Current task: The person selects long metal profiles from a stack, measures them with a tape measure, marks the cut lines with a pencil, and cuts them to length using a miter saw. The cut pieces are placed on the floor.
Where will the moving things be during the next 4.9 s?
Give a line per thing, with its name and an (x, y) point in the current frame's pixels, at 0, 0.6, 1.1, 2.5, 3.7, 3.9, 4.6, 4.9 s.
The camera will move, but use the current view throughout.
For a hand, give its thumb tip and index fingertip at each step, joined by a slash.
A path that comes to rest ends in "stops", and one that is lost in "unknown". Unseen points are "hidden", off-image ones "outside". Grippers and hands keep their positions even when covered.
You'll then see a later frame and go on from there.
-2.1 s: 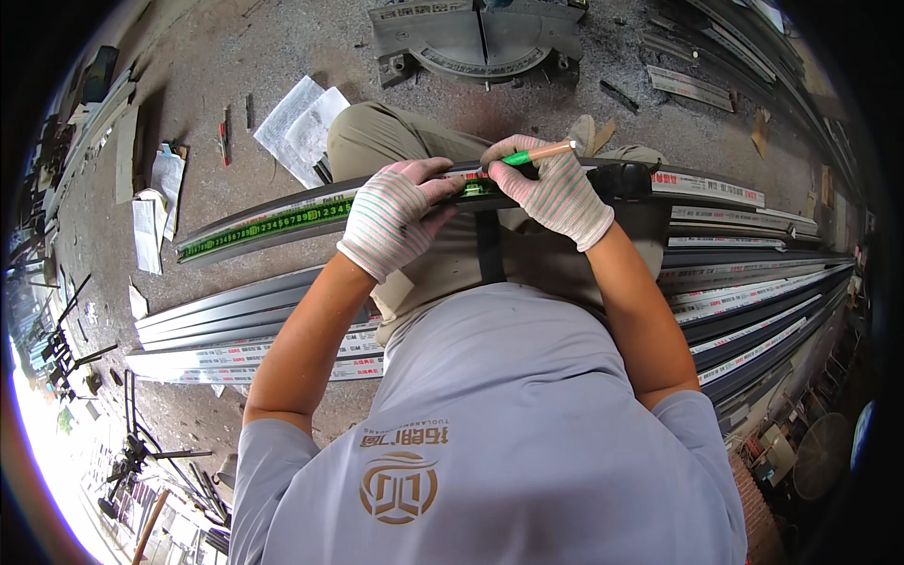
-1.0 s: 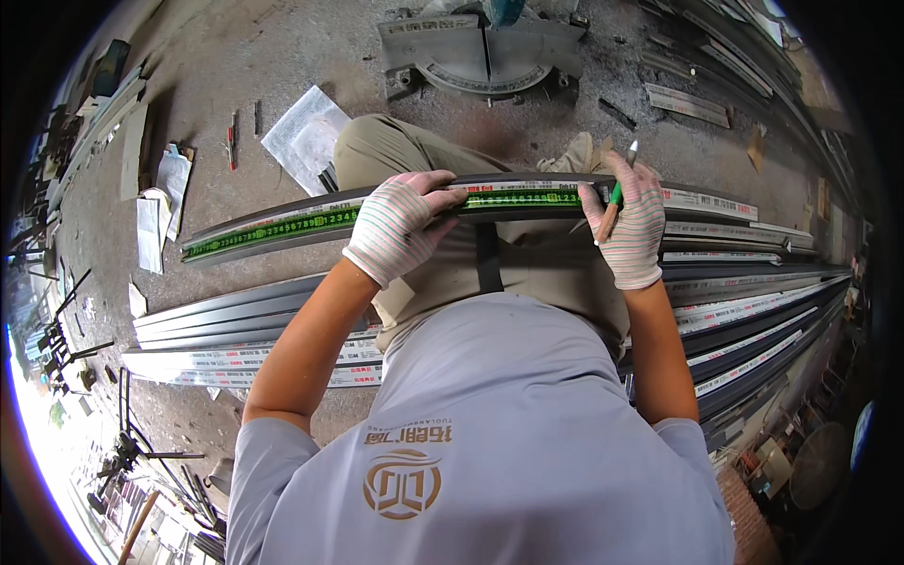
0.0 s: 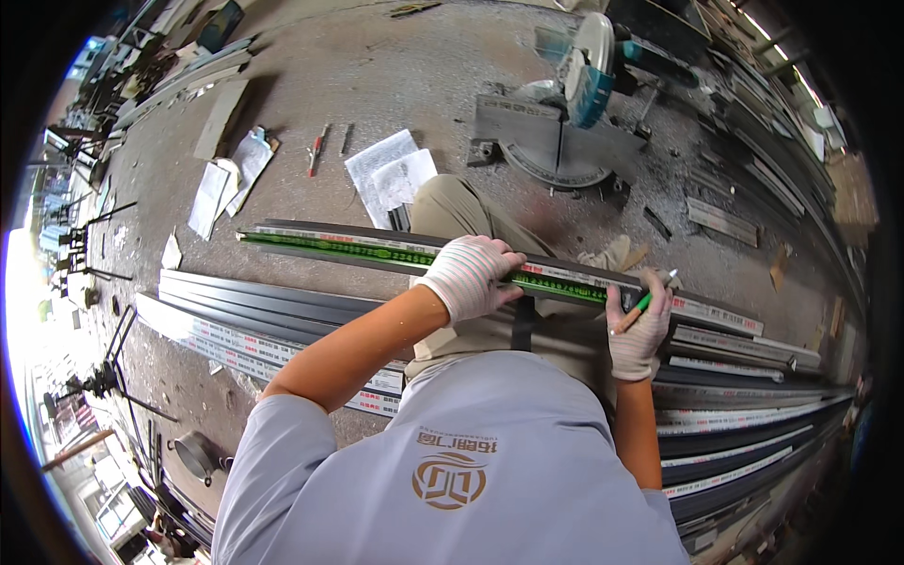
long dark metal profile with printed white film: (525, 278) (525, 272) (536, 267) (578, 163) (553, 125) stops
black tape measure with green blade: (633, 298) (640, 302) (647, 315) (565, 231) (579, 249) stops
green and tan pencil: (641, 305) (646, 309) (656, 327) (579, 225) (572, 214) stops
left hand: (512, 291)/(518, 260) (517, 292)/(516, 263) (503, 291)/(512, 247) (518, 166)/(521, 138) (505, 132)/(478, 84) (507, 132)/(481, 88) stops
right hand: (612, 289)/(648, 269) (620, 291)/(652, 276) (626, 306)/(661, 294) (549, 238)/(569, 220) (597, 126)/(625, 63) (598, 104)/(642, 49) (621, 45)/(648, 74) (621, 70)/(643, 90)

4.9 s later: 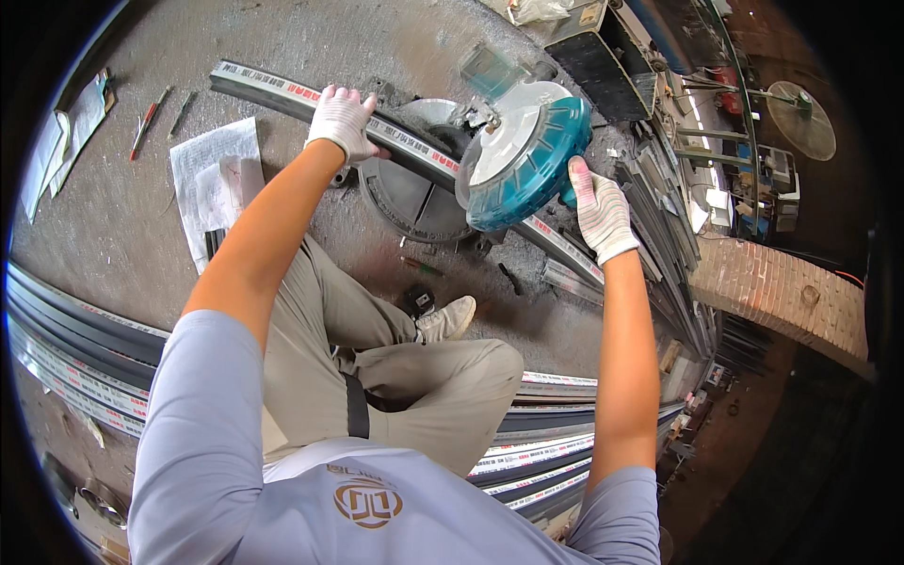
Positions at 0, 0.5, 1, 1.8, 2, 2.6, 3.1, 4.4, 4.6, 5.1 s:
long dark metal profile with printed white film: (438, 165) (436, 166) (434, 164) (437, 165) (438, 164) (439, 166) (437, 163) (442, 170) (453, 171) (533, 214)
teal and silver miter saw: (525, 155) (524, 157) (523, 160) (521, 159) (523, 158) (525, 155) (521, 159) (517, 162) (506, 158) (485, 173)
right hand: (569, 159)/(571, 175) (567, 162)/(571, 183) (563, 169)/(566, 193) (563, 167)/(565, 192) (567, 162)/(568, 183) (569, 159)/(570, 181) (558, 168)/(565, 181) (551, 170)/(556, 195) (537, 173)/(545, 193) (496, 204)/(507, 219)

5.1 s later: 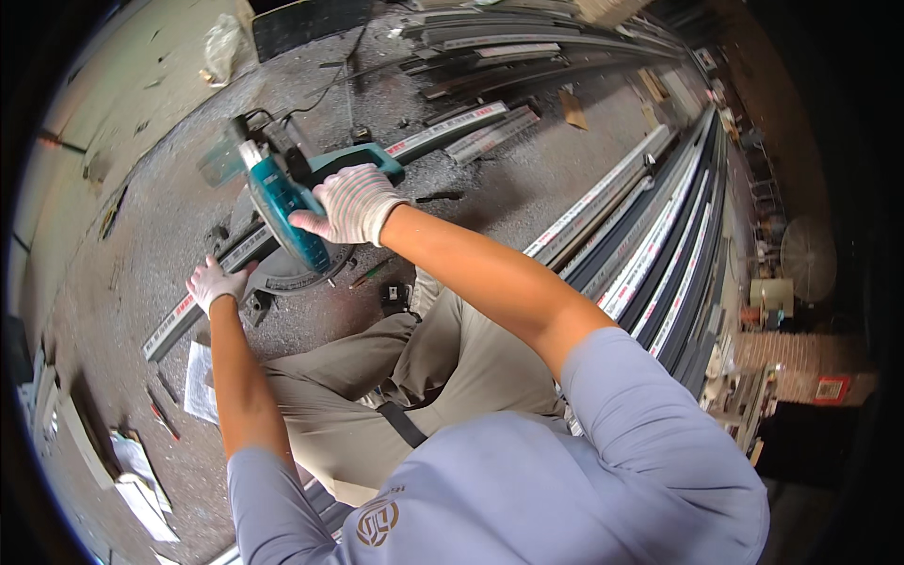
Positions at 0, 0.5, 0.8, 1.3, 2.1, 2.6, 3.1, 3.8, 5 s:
long dark metal profile with printed white film: (318, 191) (371, 164) (375, 165) (379, 164) (369, 185) (369, 185) (369, 185) (369, 185) (400, 165)
short dark metal profile piece: hidden hidden hidden hidden (214, 286) (195, 349) (224, 485) (283, 511) (285, 554)
teal and silver miter saw: (285, 205) (291, 217) (296, 226) (296, 231) (263, 169) stops
left hand: (254, 267)/(210, 261) (252, 268)/(208, 260) (253, 268)/(208, 261) (251, 268)/(206, 258) (254, 275)/(210, 257) (198, 351)/(185, 334) (224, 466)/(217, 457) (291, 496)/(269, 483) (339, 434)/(299, 421)
right hand: (295, 221)/(334, 202) (308, 246)/(341, 225) (317, 258)/(345, 236) (327, 277)/(351, 249) (231, 117)/(294, 110) (237, 103)/(289, 94) (275, 79)/(303, 59) (289, 77)/(296, 58) (404, 178)/(393, 150)

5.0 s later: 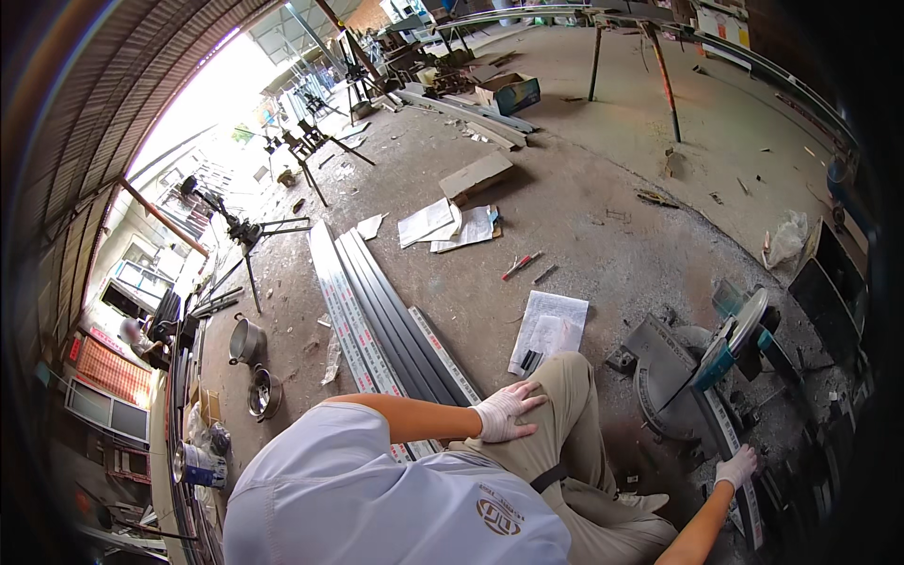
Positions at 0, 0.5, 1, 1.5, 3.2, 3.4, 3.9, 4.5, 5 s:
long dark metal profile with printed white film: (734, 459) (705, 514) outside (735, 556) (676, 489) (647, 468) (595, 413) (600, 403) (598, 398)
left hand: (532, 430)/(544, 396) (538, 432)/(552, 400) (523, 433)/(539, 403) (521, 433)/(537, 405) (577, 444)/(613, 412) (610, 454)/(657, 424) (541, 404)/(562, 380) (536, 400)/(549, 367) (539, 400)/(553, 369)
right hand: (722, 468)/(744, 451) (694, 518)/(725, 495) outside/(745, 539) outside/(754, 525) (670, 537)/(711, 493) (644, 519)/(685, 469) (618, 514)/(624, 505) (648, 462)/(647, 460) (642, 459)/(645, 457)

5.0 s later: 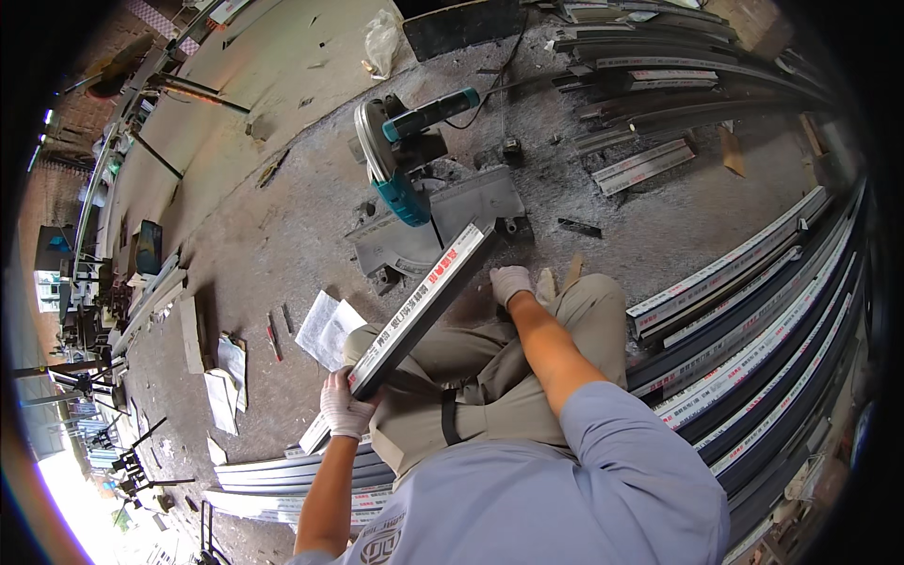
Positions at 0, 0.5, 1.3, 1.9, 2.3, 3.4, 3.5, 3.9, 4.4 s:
long dark metal profile with printed white film: (403, 325) (399, 329) (454, 349) (440, 386) (442, 385) (445, 388) (449, 387) (459, 386) (460, 377)
black tape measure with green blade: (506, 299) (507, 294) (616, 268) (489, 324) (469, 358) (494, 358) (497, 359) (511, 361) (513, 358)
green and tan pencil: hidden hidden (588, 253) (552, 292) (520, 335) (523, 346) (529, 344) (543, 345) (548, 339)
left hand: (381, 389)/(352, 369) (379, 390)/(350, 371) (410, 391)/(392, 362) (468, 401)/(448, 361) (461, 380)/(445, 363) (314, 392)/(322, 393) (316, 395)/(325, 396) (323, 396)/(320, 395) (474, 396)/(462, 371)
right hand: (498, 282)/(498, 277) (490, 297)/(511, 277) (669, 256)/(619, 229) (487, 337)/(495, 301) (460, 378)/(464, 347) (467, 390)/(466, 355) (472, 389)/(477, 353) (489, 389)/(497, 353) (498, 379)/(503, 347)

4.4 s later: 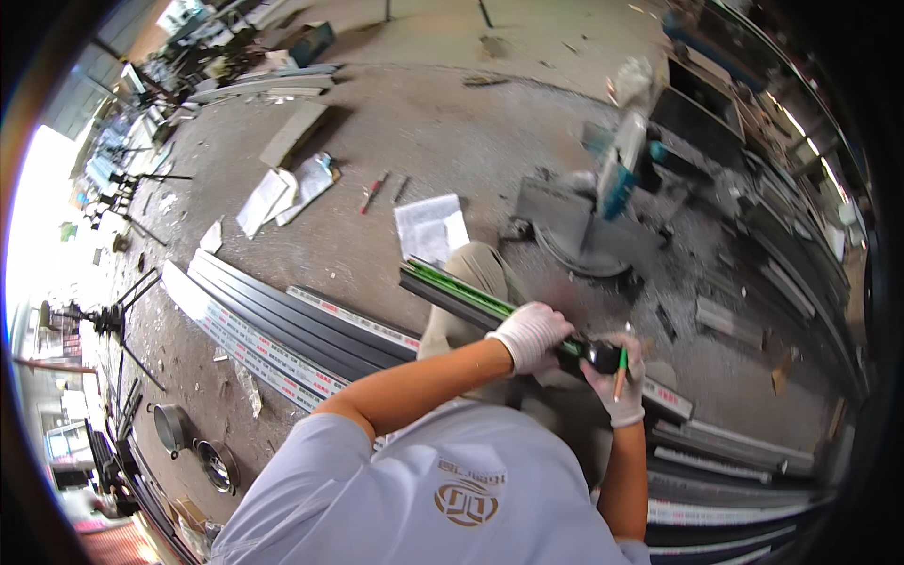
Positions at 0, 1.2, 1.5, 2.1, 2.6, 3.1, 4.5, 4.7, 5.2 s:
long dark metal profile with printed white film: (548, 343) (586, 379) (585, 378) stops
black tape measure with green blade: (603, 357) (658, 414) (661, 413) (678, 427) stops
green and tan pencil: (621, 367) (673, 427) (675, 425) (662, 401) (652, 403) stops
left hand: (551, 364)/(557, 339) (579, 392)/(616, 384) (582, 391)/(614, 384) (576, 385)/(611, 384) stops
right hand: (582, 364)/(611, 342) (643, 423)/(674, 403) (648, 416)/(681, 395) (654, 382)/(651, 369) (633, 395)/(634, 391) stops

